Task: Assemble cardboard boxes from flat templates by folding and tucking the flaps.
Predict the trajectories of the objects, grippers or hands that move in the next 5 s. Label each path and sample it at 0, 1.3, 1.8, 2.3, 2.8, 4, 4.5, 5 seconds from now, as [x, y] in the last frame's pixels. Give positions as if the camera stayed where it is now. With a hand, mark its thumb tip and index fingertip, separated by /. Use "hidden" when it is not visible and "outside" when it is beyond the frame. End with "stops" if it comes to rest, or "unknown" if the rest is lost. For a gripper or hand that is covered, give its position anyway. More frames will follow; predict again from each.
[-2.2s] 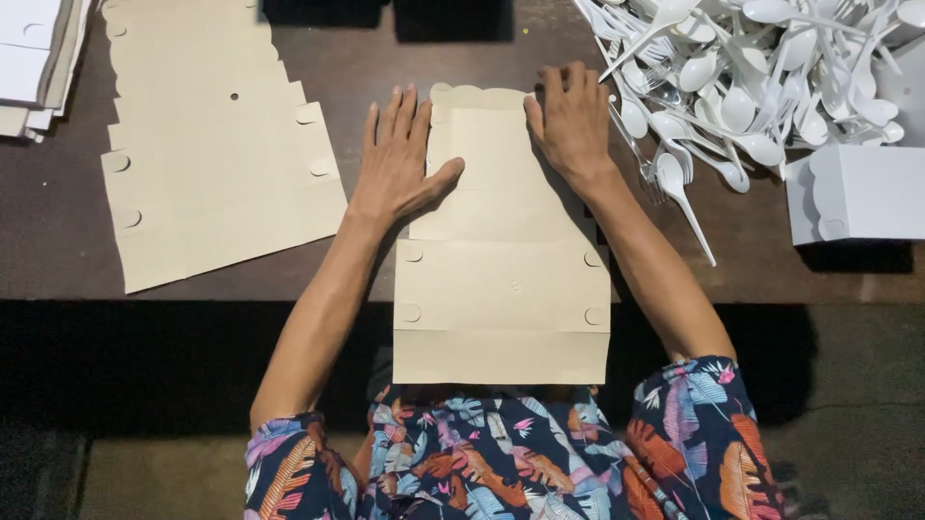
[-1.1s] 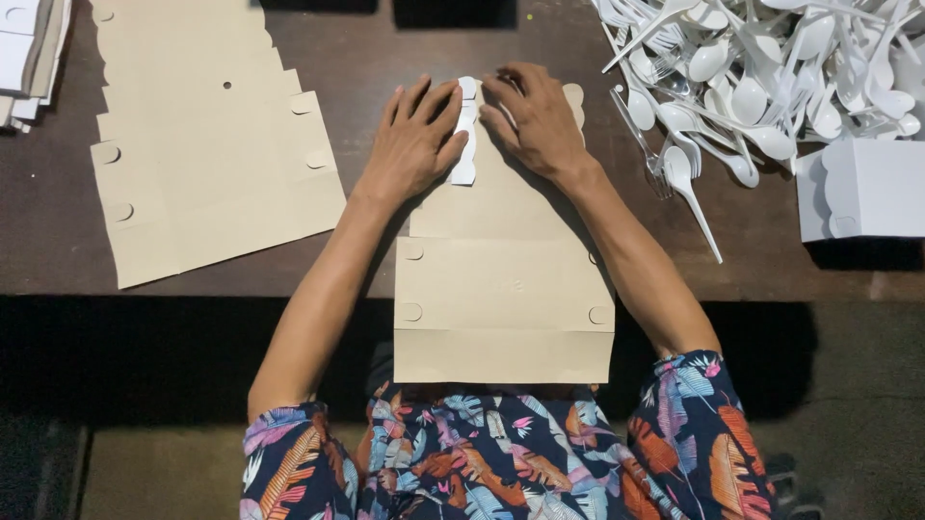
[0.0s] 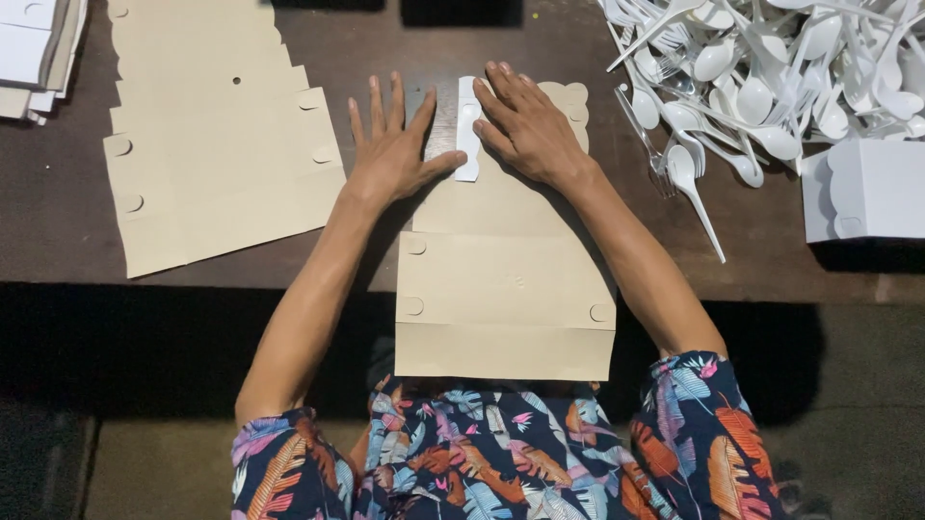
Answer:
beige and white cardboard box template: [506, 228] [502, 228] [502, 194] [507, 198] [510, 192] stops
left hand: [466, 156]/[430, 87] [462, 170]/[421, 104] [460, 236]/[409, 142] [470, 245]/[450, 139] [468, 239]/[464, 176] [463, 165]/[441, 128] [460, 191]/[431, 123] [449, 155]/[438, 182]
right hand: [478, 125]/[474, 82] [475, 125]/[469, 80] [471, 92]/[467, 38] [468, 186]/[458, 154] [474, 165]/[465, 131] [474, 158]/[480, 138] [474, 155]/[479, 136] [476, 150]/[481, 130]

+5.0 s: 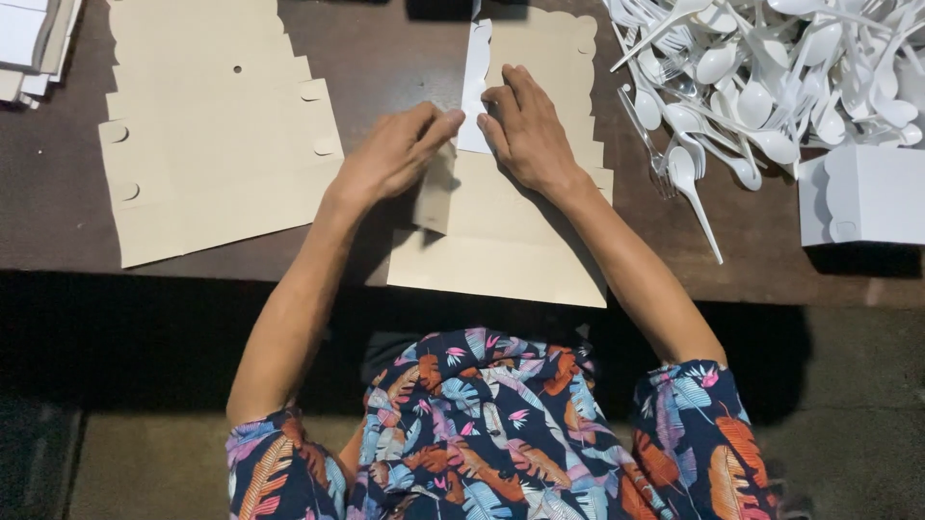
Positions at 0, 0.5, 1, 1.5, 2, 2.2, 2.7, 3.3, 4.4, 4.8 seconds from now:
beige and white cardboard box template: [517, 153] [526, 148] [526, 142] [528, 142] [528, 145] [528, 140] [527, 146] [539, 135] [535, 131] [540, 128]
left hand: [460, 114]/[446, 147] [471, 182]/[469, 149] [466, 135]/[449, 101] [464, 218]/[441, 134] [467, 162]/[436, 89] [466, 208]/[433, 117] [414, 303]/[434, 233] [466, 270]/[485, 214] [483, 210]/[473, 131] [480, 260]/[471, 146]
right hand: [484, 119]/[488, 100] [495, 120]/[489, 92] [487, 167]/[471, 121] [489, 164]/[472, 119] [489, 167]/[473, 122] [489, 165]/[472, 121] [483, 171]/[472, 138] [498, 157]/[483, 135] [492, 229]/[484, 141] [493, 230]/[486, 138]

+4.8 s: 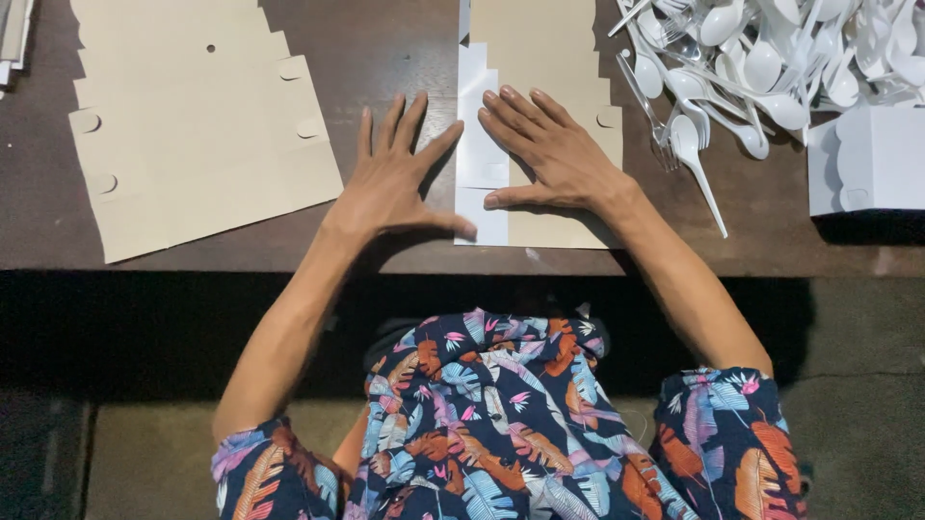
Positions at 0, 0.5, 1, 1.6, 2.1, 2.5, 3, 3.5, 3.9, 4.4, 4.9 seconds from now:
beige and white cardboard box template: [535, 95] [532, 95] [529, 152] [518, 181] [517, 182] [520, 181] [515, 176] [519, 173] [515, 170] [517, 172] [523, 171]
left hand: [475, 240]/[462, 119] [472, 237]/[457, 119] [500, 85]/[441, 12] [586, 105]/[502, 26] [587, 106]/[517, 23] [566, 75]/[532, 13] [538, 75]/[543, 23] [536, 70]/[544, 21] stops
right hand: [488, 208]/[478, 109] [488, 209]/[478, 111] [479, 269]/[472, 169] [581, 34]/[584, 15] [560, 13]/[590, 40] outside [556, 50]/[563, 16] [554, 121]/[551, 84] [559, 115]/[556, 93] [550, 75]/[549, 37] [557, 159]/[559, 119]

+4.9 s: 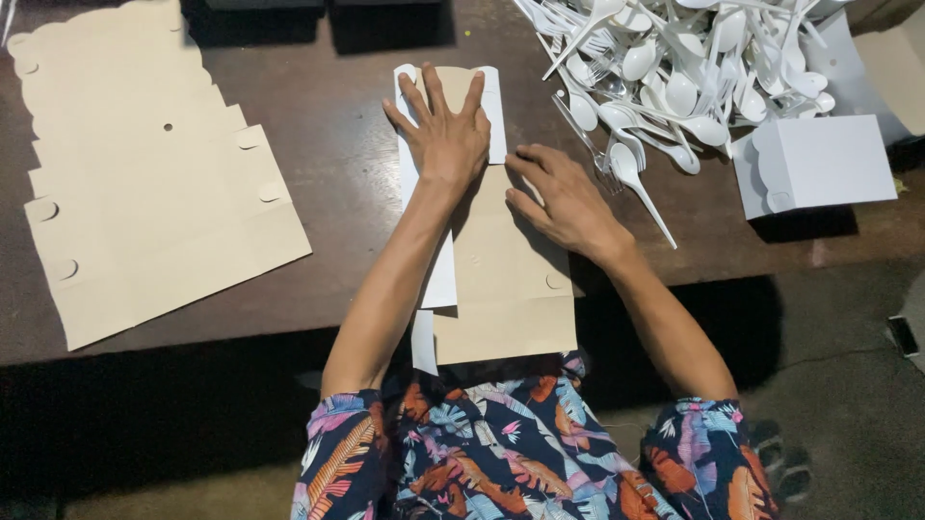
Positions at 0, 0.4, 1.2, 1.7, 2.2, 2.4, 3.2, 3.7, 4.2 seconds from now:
beige and white cardboard box template: [483, 209] [485, 202] [484, 196] [476, 193] [473, 189] [474, 189] [473, 180] stops
left hand: [477, 113]/[478, 73] [488, 115]/[493, 72] [500, 182]/[501, 150] [492, 191]/[493, 167] [495, 185]/[492, 163] [494, 187]/[493, 163] [510, 194]/[487, 149] [512, 191]/[487, 140] [506, 169]/[495, 139]
right hand: [511, 195]/[508, 160] [513, 191]/[522, 148] [518, 182]/[502, 147] [507, 184]/[510, 151] [501, 229]/[505, 191] [512, 228]/[505, 203] [529, 204]/[527, 175] [521, 170]/[545, 171] [540, 155]/[528, 146]

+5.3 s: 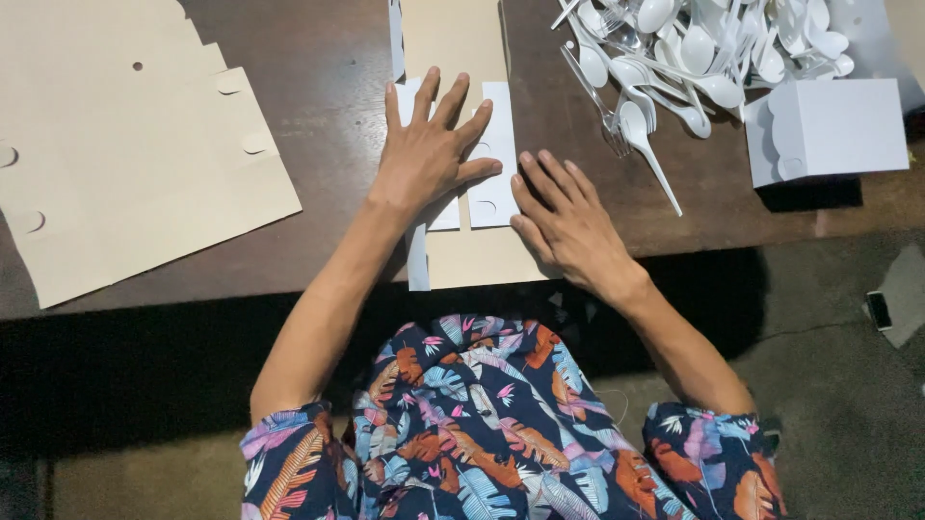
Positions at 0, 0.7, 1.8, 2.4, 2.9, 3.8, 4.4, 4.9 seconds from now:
left hand: [501, 166]/[489, 103] [498, 154]/[489, 94] [501, 148]/[490, 89] [508, 205]/[510, 122] [506, 202]/[506, 120] [434, 157]/[434, 88] [538, 300]/[517, 282] [545, 177]/[532, 173]
right hand: [516, 222]/[510, 178] [509, 171]/[511, 121] [539, 208]/[526, 183] [511, 204]/[521, 143] [523, 281]/[521, 227] [514, 159]/[520, 147] [545, 151]/[549, 131] [550, 156]/[555, 135]

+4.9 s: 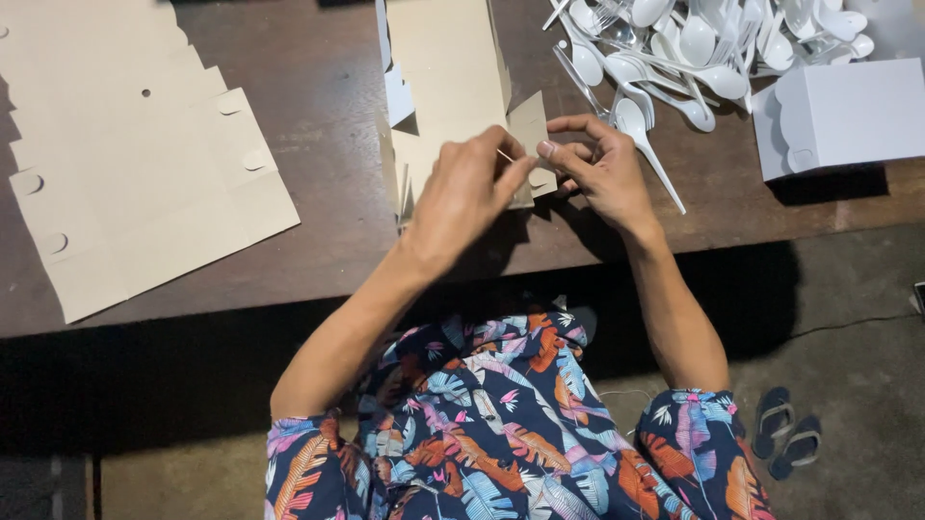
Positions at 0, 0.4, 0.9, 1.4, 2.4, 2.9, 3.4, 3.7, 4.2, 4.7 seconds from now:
beige and white cardboard box template: [452, 98] [452, 98] [448, 97] [446, 97] [445, 96] [446, 94] [435, 93] [426, 95] [410, 99] [406, 98]
left hand: [536, 168]/[524, 165] [530, 146]/[516, 160] [535, 141]/[521, 166] [541, 140]/[526, 169] [540, 141]/[523, 164] [538, 141]/[519, 156] [514, 136]/[513, 126] [361, 152]/[347, 160] [362, 197]/[371, 204] [366, 198]/[373, 211]
right hand: [543, 147]/[549, 126] [543, 167]/[552, 134] [539, 161]/[553, 132] [541, 154]/[556, 132] [546, 168]/[543, 150] [534, 170]/[534, 159] [544, 148]/[549, 129] [441, 157]/[448, 125] [383, 187]/[381, 163] [372, 185]/[368, 160]

